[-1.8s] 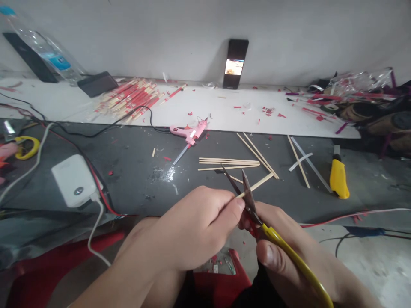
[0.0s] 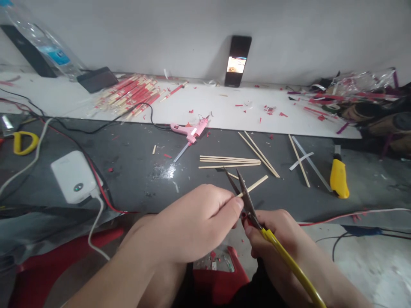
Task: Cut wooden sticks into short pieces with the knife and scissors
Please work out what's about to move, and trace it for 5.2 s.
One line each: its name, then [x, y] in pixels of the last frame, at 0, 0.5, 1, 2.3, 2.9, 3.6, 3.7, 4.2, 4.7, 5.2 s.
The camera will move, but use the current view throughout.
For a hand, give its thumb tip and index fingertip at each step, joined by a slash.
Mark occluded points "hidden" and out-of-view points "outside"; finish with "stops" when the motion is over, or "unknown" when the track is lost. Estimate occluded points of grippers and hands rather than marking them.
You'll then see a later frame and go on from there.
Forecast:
scissors with yellow and red handles: [262, 230] [263, 226] [266, 229] [265, 226] [258, 206] [263, 215] [262, 215] [261, 213] [260, 216] [260, 225]
wooden stick: [249, 189] [253, 183] [258, 183] [256, 180] [253, 167] [254, 171] [255, 169] [255, 173] [255, 176] [257, 183]
left hand: [244, 199]/[226, 229] [244, 190]/[232, 213] [248, 188]/[240, 213] [245, 187]/[236, 210] [237, 176]/[233, 191] [239, 177]/[234, 200] [239, 176]/[239, 197] [240, 180]/[233, 206] [239, 183]/[226, 205] [241, 184]/[237, 212]
right hand: [249, 228]/[262, 251] [245, 222]/[262, 243] [247, 221]/[272, 244] [249, 215]/[273, 239] [241, 204]/[264, 220] [251, 217]/[260, 235] unknown

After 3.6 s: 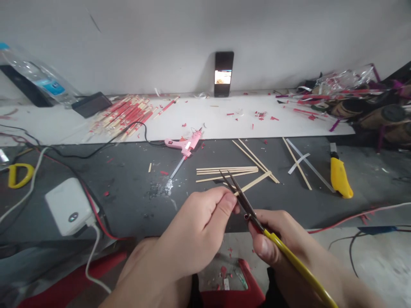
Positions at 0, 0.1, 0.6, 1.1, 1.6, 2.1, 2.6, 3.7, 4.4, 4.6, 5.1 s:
scissors with yellow and red handles: [265, 232] [264, 232] [262, 230] [263, 231] [265, 241] [257, 219] [256, 203] [257, 219] [267, 200] [262, 200] [258, 205]
wooden stick: [249, 186] [250, 183] [251, 187] [252, 189] [254, 197] [247, 183] [253, 170] [242, 183] [245, 176] [236, 181] [236, 177]
left hand: [234, 194]/[233, 218] [234, 192]/[238, 215] [236, 197]/[232, 224] [236, 199]/[225, 224] [237, 200]/[237, 232] [234, 192]/[227, 208] [236, 181]/[234, 191] [232, 193]/[226, 214] [241, 188]/[234, 203] [248, 186]/[238, 199] [244, 179]/[240, 198]

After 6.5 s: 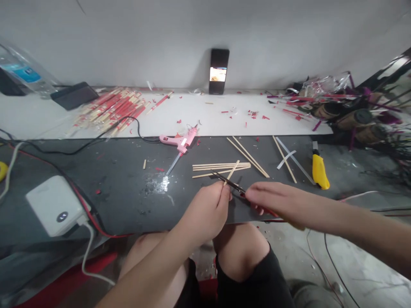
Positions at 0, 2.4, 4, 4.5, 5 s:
scissors with yellow and red handles: [250, 198] hidden hidden [353, 166] hidden
yellow and black utility knife: [319, 168] [319, 168] [319, 168] [319, 168] [345, 172]
wooden stick: [231, 174] [234, 175] [226, 195] [229, 187] [236, 189]
left hand: [229, 184]/[228, 202] [225, 188]/[220, 204] [215, 194]/[216, 203] [216, 192]/[221, 194] [223, 202]/[227, 202]

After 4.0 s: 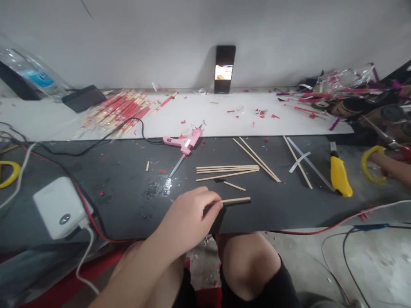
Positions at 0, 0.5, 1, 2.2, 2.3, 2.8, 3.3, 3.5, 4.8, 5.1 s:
yellow and black utility knife: [339, 172] [339, 172] [375, 179] [259, 219] [259, 219] [256, 217] [256, 217] [258, 217] [256, 218] [254, 216]
wooden stick: [231, 201] [234, 192] [242, 195] [246, 198] stops
left hand: [219, 200]/[220, 210] [220, 198]/[226, 199] [228, 209]/[232, 209] [235, 210]/[232, 216] [235, 210]/[232, 215] [236, 204]/[228, 214] [236, 205]/[229, 214] [235, 206]/[229, 214] stops

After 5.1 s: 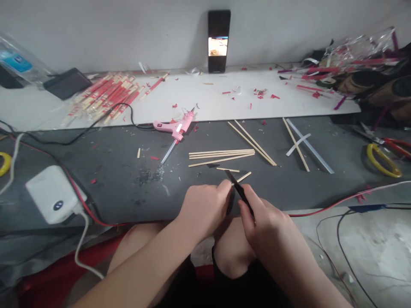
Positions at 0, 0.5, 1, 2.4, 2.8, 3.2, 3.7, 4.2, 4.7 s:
yellow and black utility knife: [245, 199] [247, 201] [251, 208] [244, 200] [245, 201] [249, 205] [246, 202] [246, 200] [249, 208]
right hand: [246, 206]/[243, 188] [248, 212]/[244, 196] [250, 218]/[248, 199] [245, 204]/[241, 184] [248, 210]/[244, 188] [251, 217]/[247, 194] [248, 211]/[244, 190] [248, 209]/[244, 188] [252, 218]/[248, 195]

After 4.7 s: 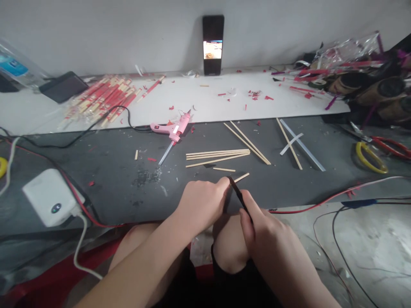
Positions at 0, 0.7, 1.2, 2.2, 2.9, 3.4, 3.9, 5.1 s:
yellow and black utility knife: [245, 206] [243, 201] [241, 201] [243, 204] [244, 205] [248, 209] [253, 201] [243, 202]
right hand: [248, 215]/[244, 194] [244, 206]/[240, 187] [241, 204]/[238, 185] [244, 211]/[242, 191] [249, 217]/[244, 194] [251, 219]/[245, 198] [253, 210]/[248, 190] [243, 207]/[240, 189]

